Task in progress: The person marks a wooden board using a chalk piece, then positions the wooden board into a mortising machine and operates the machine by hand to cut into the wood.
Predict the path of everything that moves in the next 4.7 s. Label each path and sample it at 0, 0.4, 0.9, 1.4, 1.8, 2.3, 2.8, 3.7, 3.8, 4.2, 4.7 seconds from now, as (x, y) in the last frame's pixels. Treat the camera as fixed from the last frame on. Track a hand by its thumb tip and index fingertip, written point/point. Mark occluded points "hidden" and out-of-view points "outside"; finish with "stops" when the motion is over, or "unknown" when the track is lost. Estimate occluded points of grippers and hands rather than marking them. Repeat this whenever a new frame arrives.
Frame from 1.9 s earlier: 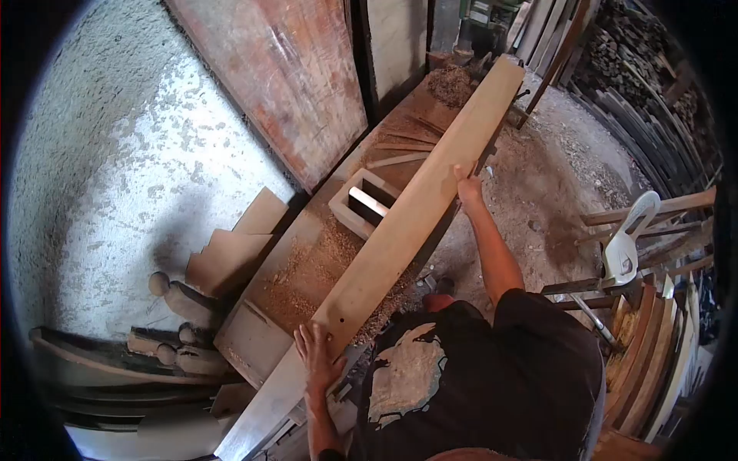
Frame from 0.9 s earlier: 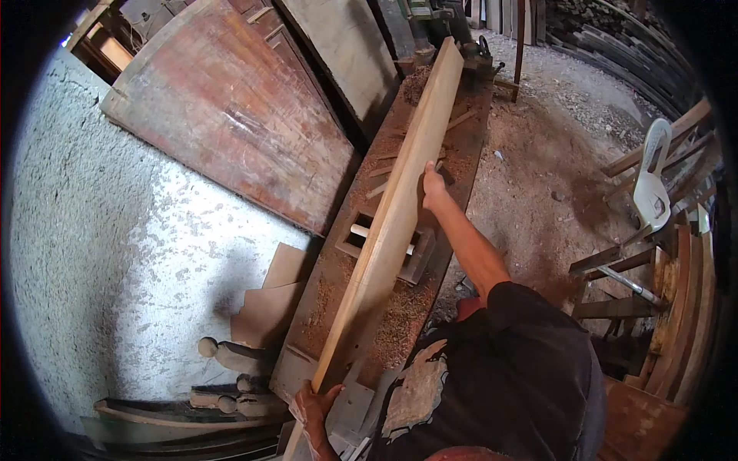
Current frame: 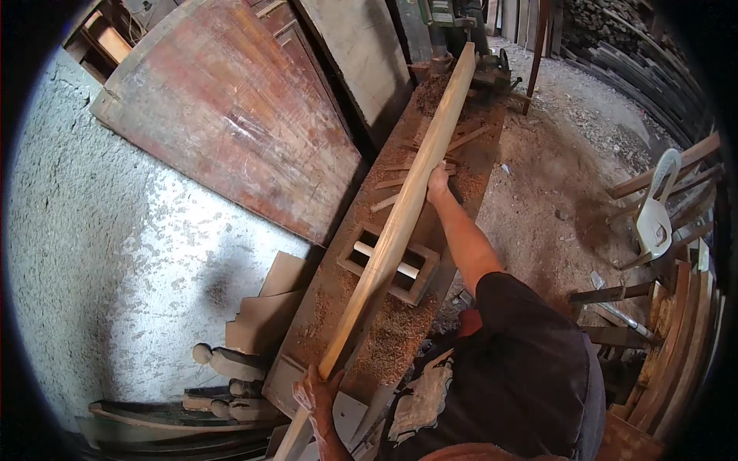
long pale wooden board: (398, 230) (399, 225) (408, 209) (421, 178) (428, 163) (427, 162) (431, 152) (440, 149) (441, 147) (445, 130) (443, 126)
small flat wood piece: hidden hidden hidden hidden hidden hidden hidden (465, 166) (469, 157) (466, 100) (482, 74)
left hand: (342, 375)/(318, 373) (353, 356)/(335, 333) (389, 264)/(382, 227) (429, 163)/(427, 128) (430, 166)/(429, 132) (429, 168)/(427, 133) (429, 171)/(427, 137) (442, 147)/(440, 116) (441, 148)/(439, 116) (442, 147)/(440, 115) (441, 144)/(425, 127)
right hand: (442, 158)/(428, 162) (441, 156)/(425, 159) (442, 158)/(423, 160) (431, 164)/(417, 166) (435, 163)/(422, 169) (424, 168)/(428, 169) (420, 175)/(423, 176) (459, 167)/(458, 171) (465, 158)/(466, 162) (475, 91)/(473, 96) (491, 78)/(488, 79)

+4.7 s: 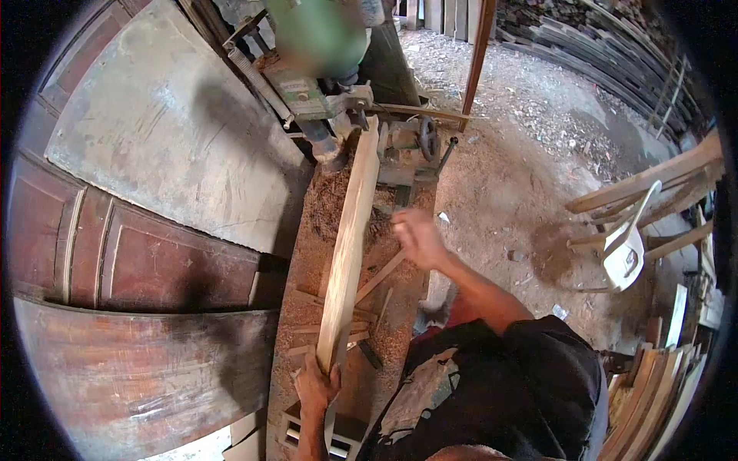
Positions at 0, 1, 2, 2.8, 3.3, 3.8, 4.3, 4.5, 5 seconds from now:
long pale wooden board: (334, 328) (319, 348) (330, 321) (340, 286) (325, 358) (321, 344) (359, 304) (352, 295) (346, 304)
small flat wood piece: (386, 216) (443, 135) (450, 195) hidden hidden hidden hidden hidden hidden
left hand: (335, 366)/(310, 343) (334, 374)/(303, 373) (340, 356)/(315, 349) (340, 343)/(315, 341) (316, 456)/(317, 450) outside/(292, 460) outside (303, 460)/(313, 459) (305, 454)/(313, 455)
right hand: (400, 226)/(397, 221) (442, 135)/(443, 141) (442, 193)/(441, 195) (328, 249)/(322, 238) (323, 253)/(321, 247) (322, 255)/(317, 249) (329, 232)/(324, 227) (326, 229)/(322, 224) (326, 253)/(331, 250)

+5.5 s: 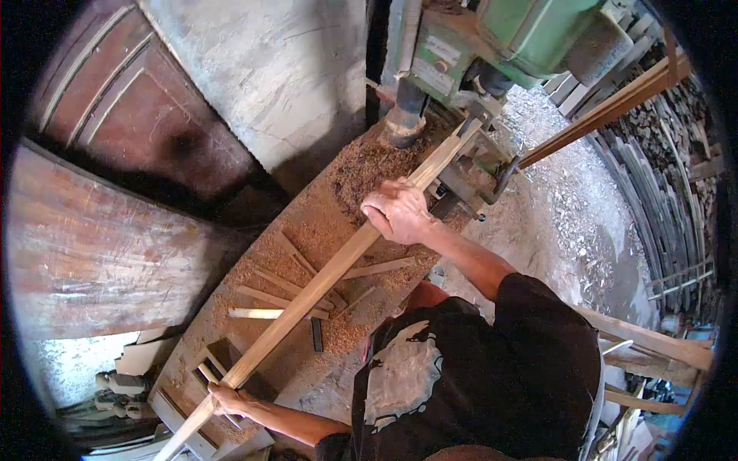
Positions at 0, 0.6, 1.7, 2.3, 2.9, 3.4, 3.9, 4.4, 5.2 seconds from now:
long pale wooden board: (325, 280) (357, 254) (378, 219) (358, 249) (369, 226) (373, 226) (402, 206) stops
round metal handwheel: (506, 176) (506, 176) (506, 176) (506, 176) (506, 176) (506, 176) (506, 176) (509, 175) (520, 167)
left hand: (209, 379)/(222, 389) (223, 335)/(216, 327) (240, 325)/(258, 337) (392, 204)/(365, 178) (418, 195)/(402, 179) (421, 183)/(409, 165) (440, 173)/(422, 161) (433, 177)/(416, 164) (435, 177)/(416, 164)
right hand: (369, 210)/(370, 208) (528, 142)/(524, 138) (502, 115)/(496, 120) (487, 100)/(480, 105) (476, 96)/(469, 105) (483, 89)/(471, 100) (514, 135)/(503, 139) (511, 162)/(504, 162) (517, 160)/(503, 159)

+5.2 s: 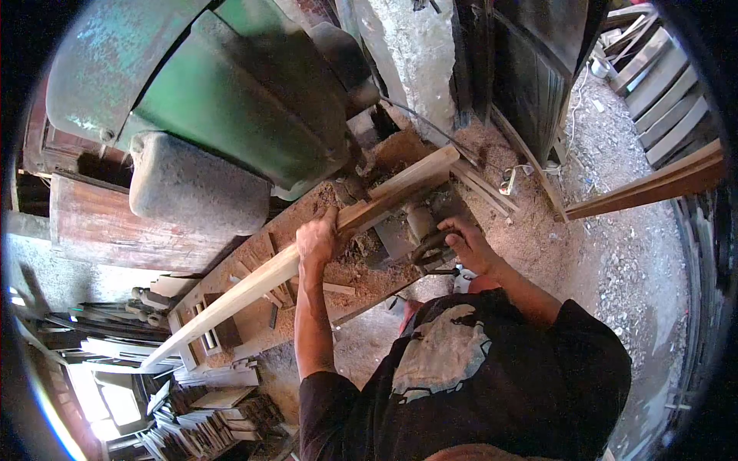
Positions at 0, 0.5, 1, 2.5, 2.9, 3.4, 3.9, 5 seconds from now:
metal clamp screw handle: (441, 272) (441, 272) (439, 272) (429, 278) (421, 280) stops
left hand: (352, 232)/(334, 217) (341, 231)/(331, 233) (353, 231)/(333, 213) (359, 228)/(338, 216) (365, 227)/(342, 215) stops
right hand: (446, 236)/(442, 228) (450, 231)/(445, 220) (449, 282)/(450, 266) (429, 279)/(434, 282) (411, 290)/(417, 293) (412, 295)/(418, 296) (416, 293)/(422, 291) (549, 194)/(540, 195)

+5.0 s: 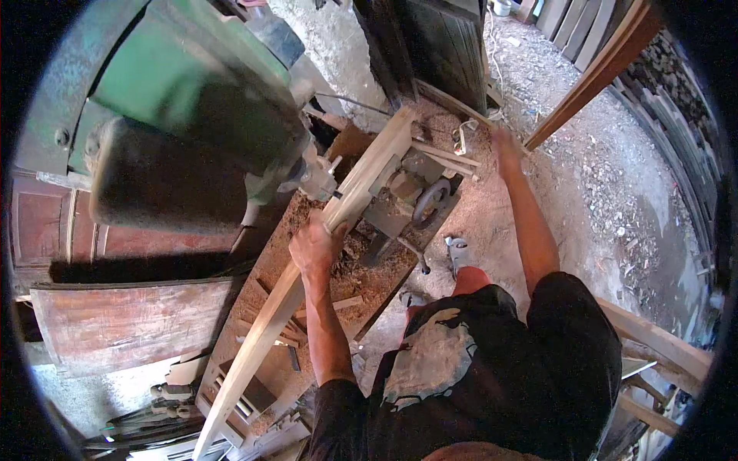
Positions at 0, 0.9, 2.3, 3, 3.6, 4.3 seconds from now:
long pale wooden board: (295, 274) (289, 285) stops
left hand: (343, 228)/(319, 221) (335, 234)/(315, 227) (334, 240)/(311, 233) stops
right hand: (503, 128)/(495, 133) (387, 79)/(381, 82) (374, 99)/(373, 99) (430, 110)/(422, 112) (467, 180)/(470, 182) (475, 161)/(474, 166)

